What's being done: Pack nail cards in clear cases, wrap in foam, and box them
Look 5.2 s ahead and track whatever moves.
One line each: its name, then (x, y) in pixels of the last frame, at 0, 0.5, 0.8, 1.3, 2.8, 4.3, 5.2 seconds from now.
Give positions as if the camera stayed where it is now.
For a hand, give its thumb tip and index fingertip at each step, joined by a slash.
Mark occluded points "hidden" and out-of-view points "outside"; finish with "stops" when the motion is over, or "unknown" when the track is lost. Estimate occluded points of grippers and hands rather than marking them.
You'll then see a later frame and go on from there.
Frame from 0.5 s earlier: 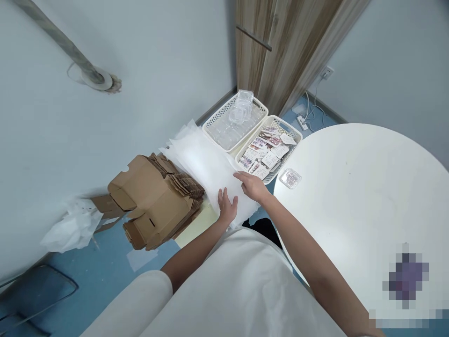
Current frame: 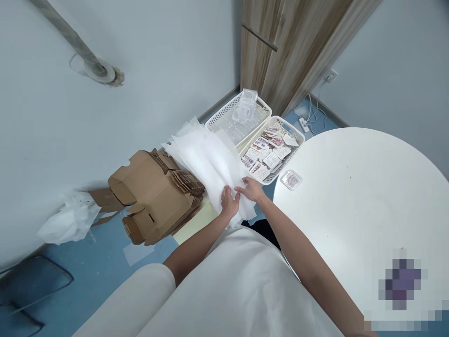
white foam sheet: (214, 168) (212, 169) (246, 177) (335, 238) (361, 253) stops
clear case with nail card: (290, 180) (290, 180) (290, 180) (290, 180) (290, 180) (297, 199) (336, 254)
left hand: (239, 194)/(230, 187) (237, 193)/(225, 184) (250, 189)/(241, 180) (307, 220)/(305, 200) (313, 239)/(321, 226) (289, 201)/(288, 194) (326, 252)/(328, 250)
right hand: (240, 188)/(241, 182) (247, 173)/(244, 172) (299, 178)/(290, 179) (356, 255)/(352, 249) unknown

